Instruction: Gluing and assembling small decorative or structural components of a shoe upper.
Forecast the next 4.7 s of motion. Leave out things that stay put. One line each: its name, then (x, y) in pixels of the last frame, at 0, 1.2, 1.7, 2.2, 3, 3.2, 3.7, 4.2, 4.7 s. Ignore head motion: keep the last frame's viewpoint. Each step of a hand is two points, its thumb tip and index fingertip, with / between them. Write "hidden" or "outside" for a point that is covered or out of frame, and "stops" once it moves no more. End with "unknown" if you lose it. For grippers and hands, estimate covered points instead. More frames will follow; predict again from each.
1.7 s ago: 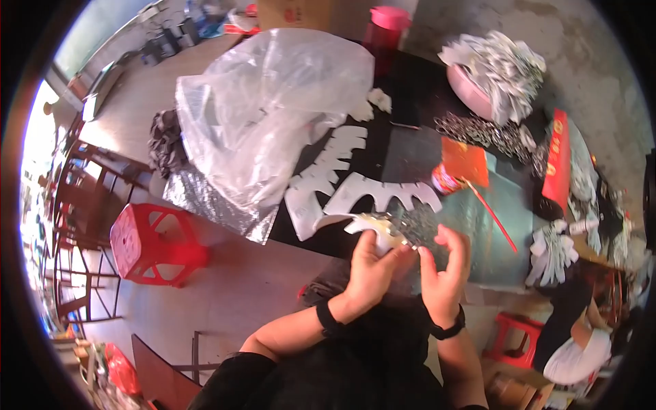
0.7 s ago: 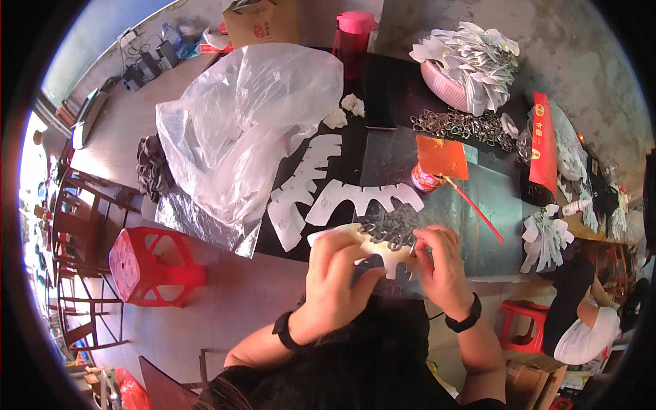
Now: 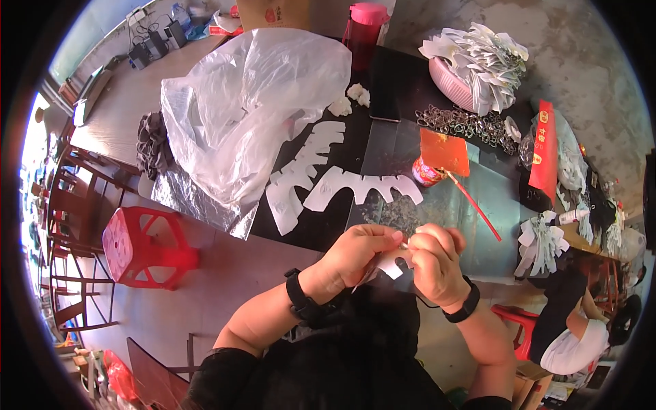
white shoe upper piece with metal rings: (388, 263) (382, 261) (383, 271) (385, 271) (377, 261) (382, 261) (384, 267) (372, 294) (361, 299)
left hand: (397, 232)/(402, 244) (389, 236)/(389, 237) (395, 242)/(394, 242) (393, 246)/(392, 246) (395, 248)/(392, 249) (396, 247)/(395, 247) (386, 238)/(381, 239) (389, 242)/(390, 237) (382, 250)/(386, 245)
right hand: (412, 253)/(412, 253) (404, 252)/(416, 245) (403, 252)/(412, 242) (402, 256)/(416, 238) (401, 254)/(417, 232) (405, 253)/(418, 231) (409, 250)/(419, 239) (405, 246)/(407, 244) (400, 248)/(406, 245)

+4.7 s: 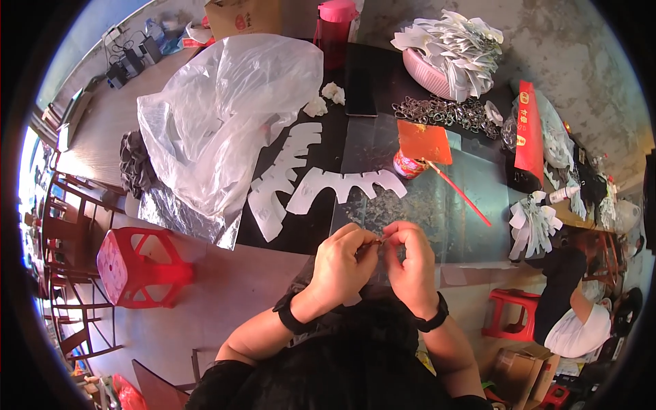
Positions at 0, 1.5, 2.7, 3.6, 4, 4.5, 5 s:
white shoe upper piece with metal rings: (354, 298) (355, 220) (359, 215) (364, 215) (365, 218) (374, 227) (375, 231)
left hand: (371, 246)/(374, 241) (374, 247)/(371, 240) (373, 242)/(371, 235) (374, 243)/(373, 241) (376, 249)/(375, 245) (382, 254)/(381, 250) (382, 257)/(385, 253)
right hand: (388, 243)/(394, 239) (388, 253)/(401, 233) (388, 249)/(382, 240) (394, 249)/(388, 241) (396, 257)/(389, 249) (400, 268)/(394, 259) (399, 268)/(392, 259)

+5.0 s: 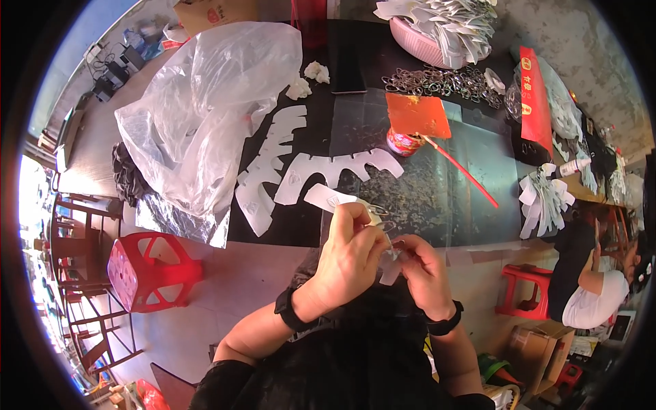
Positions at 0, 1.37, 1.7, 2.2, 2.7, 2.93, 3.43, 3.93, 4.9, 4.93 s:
white shoe upper piece with metal rings: (370, 216) (370, 222) (370, 242) (388, 248) (324, 205) (323, 205) (323, 205) (321, 207) (328, 205) (328, 205)
left hand: (379, 244)/(381, 240) (375, 248)/(376, 231) (379, 256)/(402, 218) (368, 237)/(386, 219) (373, 203)/(379, 187) (371, 203)/(378, 187) (373, 203)/(378, 187) (373, 207)/(374, 179) (363, 197)/(375, 183) (366, 201)/(378, 188)
right hand: (399, 255)/(390, 246) (400, 259)/(389, 251) (403, 261)/(391, 256) (402, 236)/(405, 224) (395, 206)/(394, 199) (399, 207)/(402, 196) (416, 203)/(420, 185) (402, 216)/(396, 195) (394, 217)/(385, 206) (394, 217)/(385, 205)

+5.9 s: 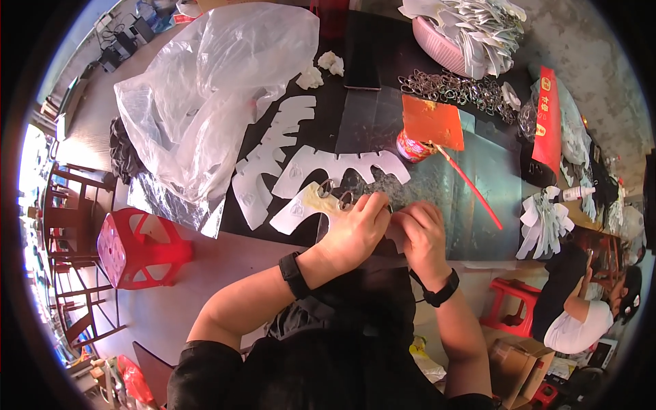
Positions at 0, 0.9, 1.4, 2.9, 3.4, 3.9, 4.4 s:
right hand: (394, 224)/(397, 217) (390, 223)/(391, 218) (391, 224)/(392, 220) (392, 223)/(393, 222) (393, 225)/(392, 222) (399, 232)/(393, 227) (400, 235)/(393, 226)

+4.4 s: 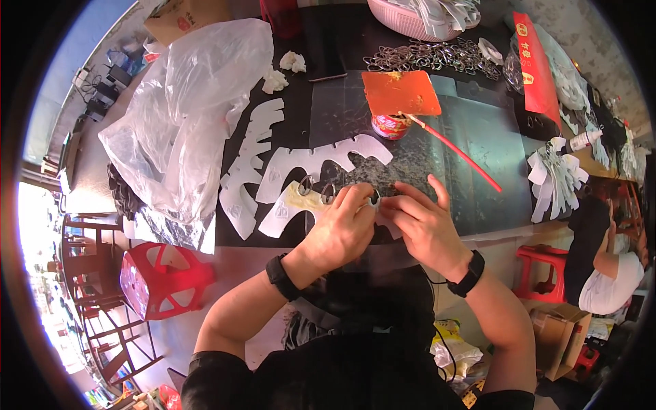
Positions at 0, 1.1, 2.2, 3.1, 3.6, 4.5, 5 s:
white shoe upper piece with metal rings: (317, 205) (310, 201) (315, 204) (316, 202) (315, 203) (312, 202) (325, 221)
left hand: (367, 219)/(367, 213) (365, 228)/(369, 214) (369, 246)/(374, 219) (374, 249)/(373, 217) (375, 252)/(375, 216) (376, 254)/(368, 223) (352, 244)/(361, 227)
right hand: (395, 221)/(386, 213) (402, 219)/(386, 209) (409, 222)/(391, 213) (403, 222)/(394, 202) (396, 223)/(388, 203) (384, 204)/(389, 197) (384, 220)/(383, 213)

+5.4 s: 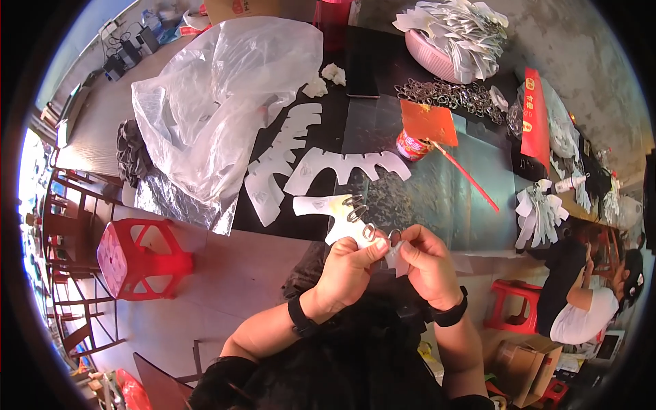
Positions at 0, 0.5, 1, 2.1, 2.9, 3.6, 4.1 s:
white shoe upper piece with metal rings: (350, 224) (359, 234) (371, 221) (351, 213) (357, 219) (359, 217) (352, 219)
left hand: (383, 239)/(386, 242) (385, 244)/(381, 241) (389, 242)/(392, 220) (377, 230)/(367, 208) (384, 235)/(376, 216) (383, 220)/(387, 221) (381, 226)/(383, 221)
right hand: (403, 244)/(402, 240) (397, 244)/(400, 231) (403, 241)/(402, 220) (396, 231)/(402, 209) (396, 230)/(396, 204) (398, 238)/(395, 232) (394, 235)/(393, 233)

